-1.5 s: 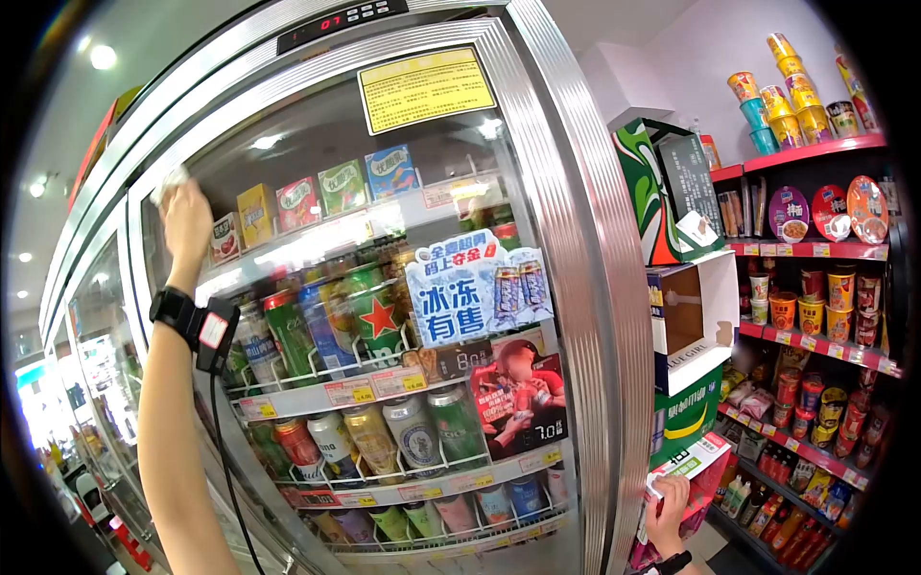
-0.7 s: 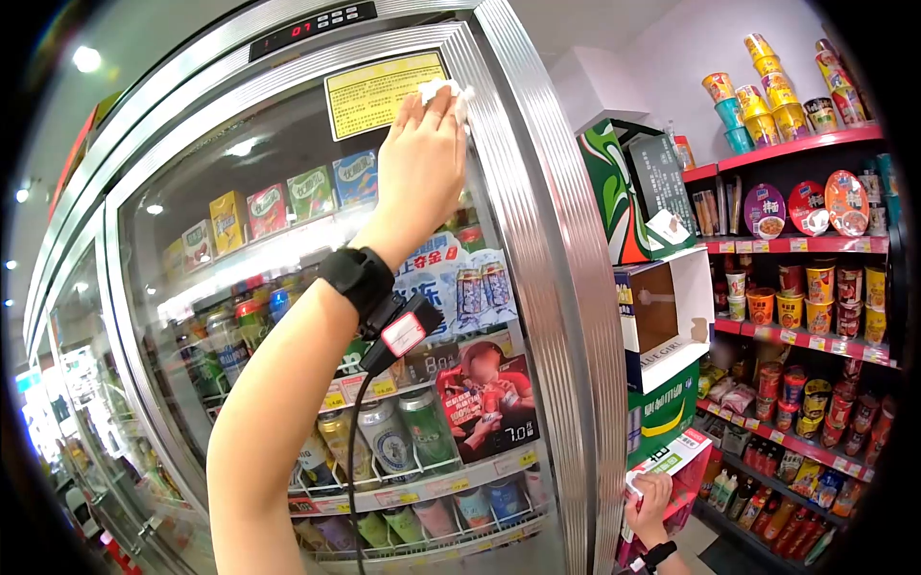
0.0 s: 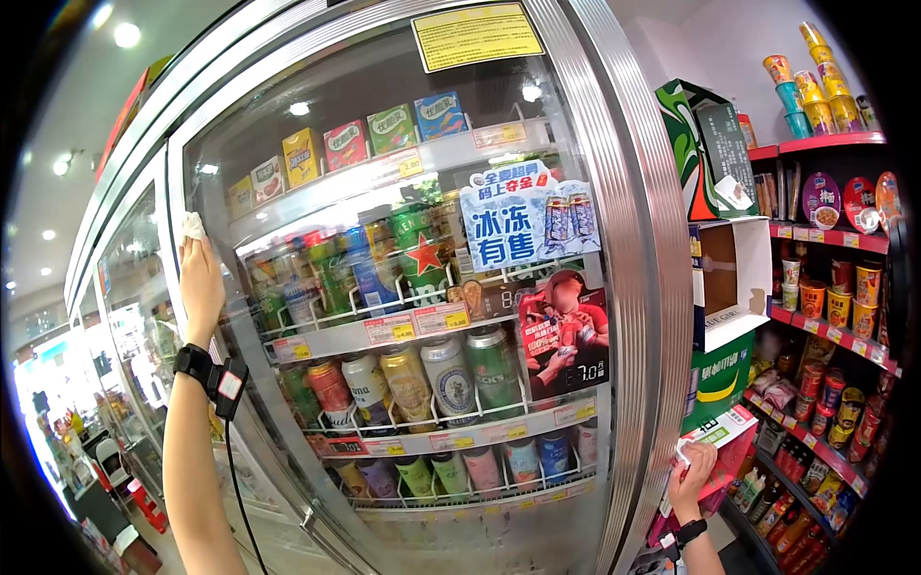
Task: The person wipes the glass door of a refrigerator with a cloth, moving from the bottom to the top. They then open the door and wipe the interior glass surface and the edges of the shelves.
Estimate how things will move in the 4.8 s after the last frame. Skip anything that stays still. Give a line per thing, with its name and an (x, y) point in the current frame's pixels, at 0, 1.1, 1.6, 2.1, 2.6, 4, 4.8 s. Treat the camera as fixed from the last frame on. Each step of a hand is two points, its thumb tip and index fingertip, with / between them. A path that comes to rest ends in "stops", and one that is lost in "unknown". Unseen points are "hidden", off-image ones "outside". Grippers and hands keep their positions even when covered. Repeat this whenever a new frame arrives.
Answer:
crumpled white wiping cloth: (193, 226) (573, 233) (225, 329) (259, 310) (599, 315) (313, 415) (593, 439)
left hand: (204, 239)/(195, 223) (555, 277)/(573, 228) (245, 350)/(238, 340) (284, 325)/(280, 318) (599, 358)/(608, 318) (343, 433)/(327, 422) (581, 467)/(590, 436)

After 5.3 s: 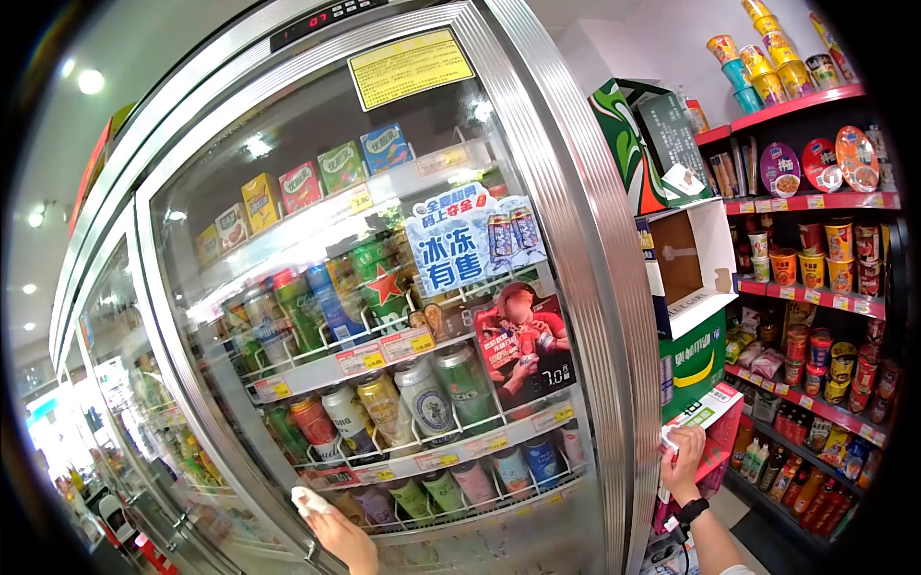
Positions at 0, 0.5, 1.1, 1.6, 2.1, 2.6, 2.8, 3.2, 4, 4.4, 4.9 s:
crumpled white wiping cloth: (307, 499) (362, 470) (588, 445) (336, 516) (347, 501) (574, 455) (590, 465) (390, 506) (410, 494) (593, 480) (457, 510)
left hand: (332, 510)/(317, 501) (392, 482)/(370, 471) (587, 468)/(586, 441) (361, 525)/(341, 515) (375, 509)/(348, 502) (587, 474)/(583, 448) (588, 488)/(591, 464) (409, 522)/(399, 506) (442, 503)/(421, 488) (592, 503)/(594, 480) (468, 527)/(459, 510)

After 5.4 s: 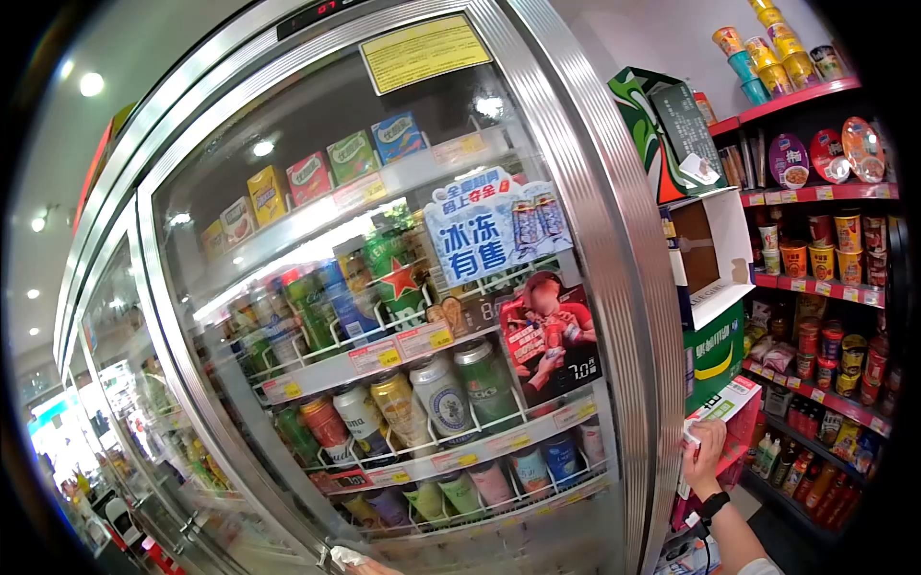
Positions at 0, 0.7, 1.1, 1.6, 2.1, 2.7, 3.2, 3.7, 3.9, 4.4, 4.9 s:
crumpled white wiping cloth: (345, 556) (618, 484) (539, 490) (324, 542) (560, 478) (465, 520) (356, 558) (622, 496) (611, 501) (360, 552) (431, 554)
left hand: (372, 562)/(351, 554) (619, 503)/(620, 483) (545, 508)/(540, 485) (347, 545)/(329, 541) (576, 493)/(570, 471) (476, 533)/(467, 513) (379, 559)/(367, 554) (623, 514)/(623, 492) (605, 519)/(609, 500) (379, 553)/(362, 548) (456, 552)/(429, 548)

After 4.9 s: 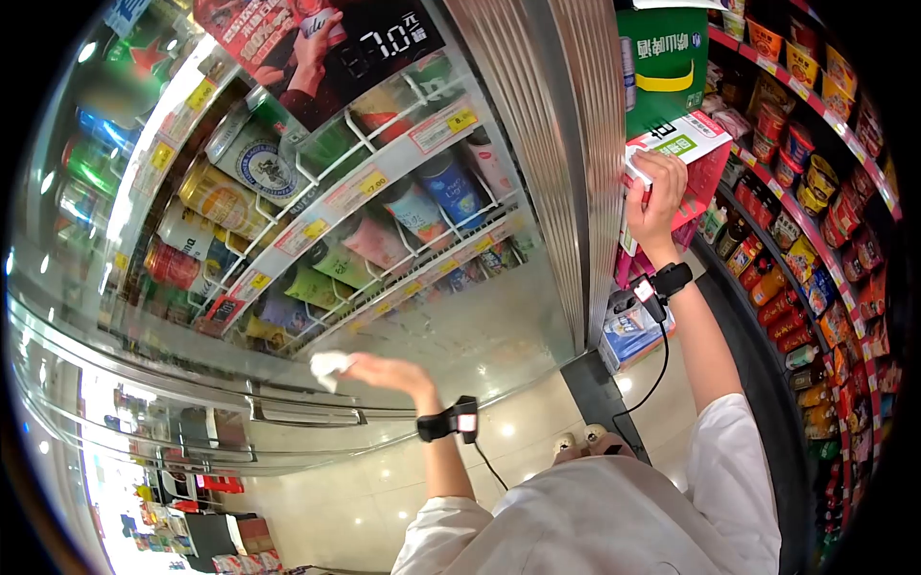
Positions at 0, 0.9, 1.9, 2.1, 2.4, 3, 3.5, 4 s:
crumpled white wiping cloth: (330, 368) (330, 372) (558, 276) (521, 281) (288, 373) (306, 283) (547, 311) (442, 261)
left hand: (352, 358)/(329, 358) (351, 373)/(328, 362) (554, 303)/(550, 274) (507, 309)/(507, 281) (311, 375)/(282, 365) (357, 278)/(317, 260) (531, 334)/(536, 312) (434, 293)/(432, 264)

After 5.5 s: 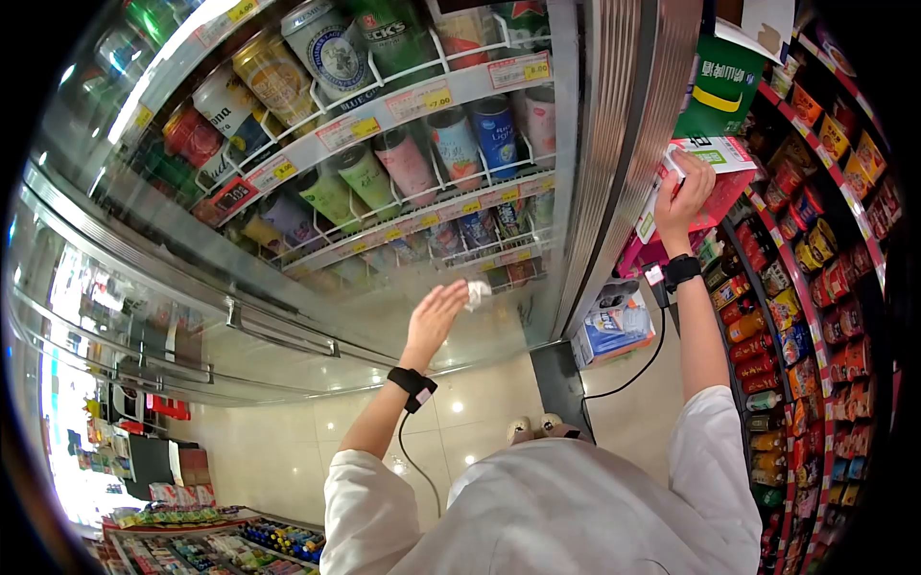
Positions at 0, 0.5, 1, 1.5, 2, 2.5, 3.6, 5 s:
crumpled white wiping cloth: (476, 293) (415, 261) (421, 280) (428, 295) (281, 289) (399, 276) (447, 286) (442, 385)
left hand: (449, 312)/(465, 290) (415, 282)/(419, 261) (403, 300)/(408, 286) (429, 315)/(431, 297) (310, 292)/(284, 279) (426, 281)/(399, 265) (470, 305)/(457, 287) (447, 407)/(449, 380)
right hand: (672, 168)/(676, 156) (672, 169)/(676, 156) (672, 168)/(676, 156) (672, 168)/(677, 155) (673, 169)/(677, 154) (672, 168)/(677, 155) (673, 168)/(678, 155) (464, 401)/(461, 389)

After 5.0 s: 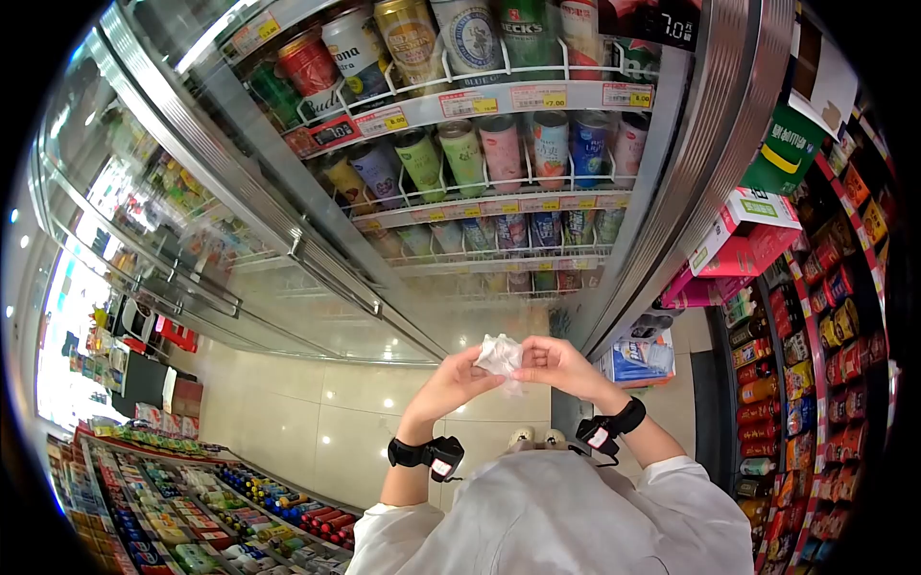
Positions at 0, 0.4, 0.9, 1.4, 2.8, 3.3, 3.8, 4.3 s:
crumpled white wiping cloth: (499, 355) (512, 365) (511, 367) (526, 363) (578, 314) (608, 288) (586, 316) (588, 295)
left hand: (500, 377)/(508, 352) (495, 373)/(498, 343) (497, 376)/(498, 343) (497, 377)/(514, 375) (412, 444)/(415, 441) (429, 418)/(434, 415) (406, 483)/(403, 485) (409, 467)/(405, 470)
right hand: (517, 374)/(515, 364) (532, 366)/(533, 358) (531, 375)/(535, 361) (546, 354)/(530, 347) (587, 311)/(577, 317) (624, 285)/(604, 291) (591, 314)/(580, 318) (601, 293)/(586, 298)

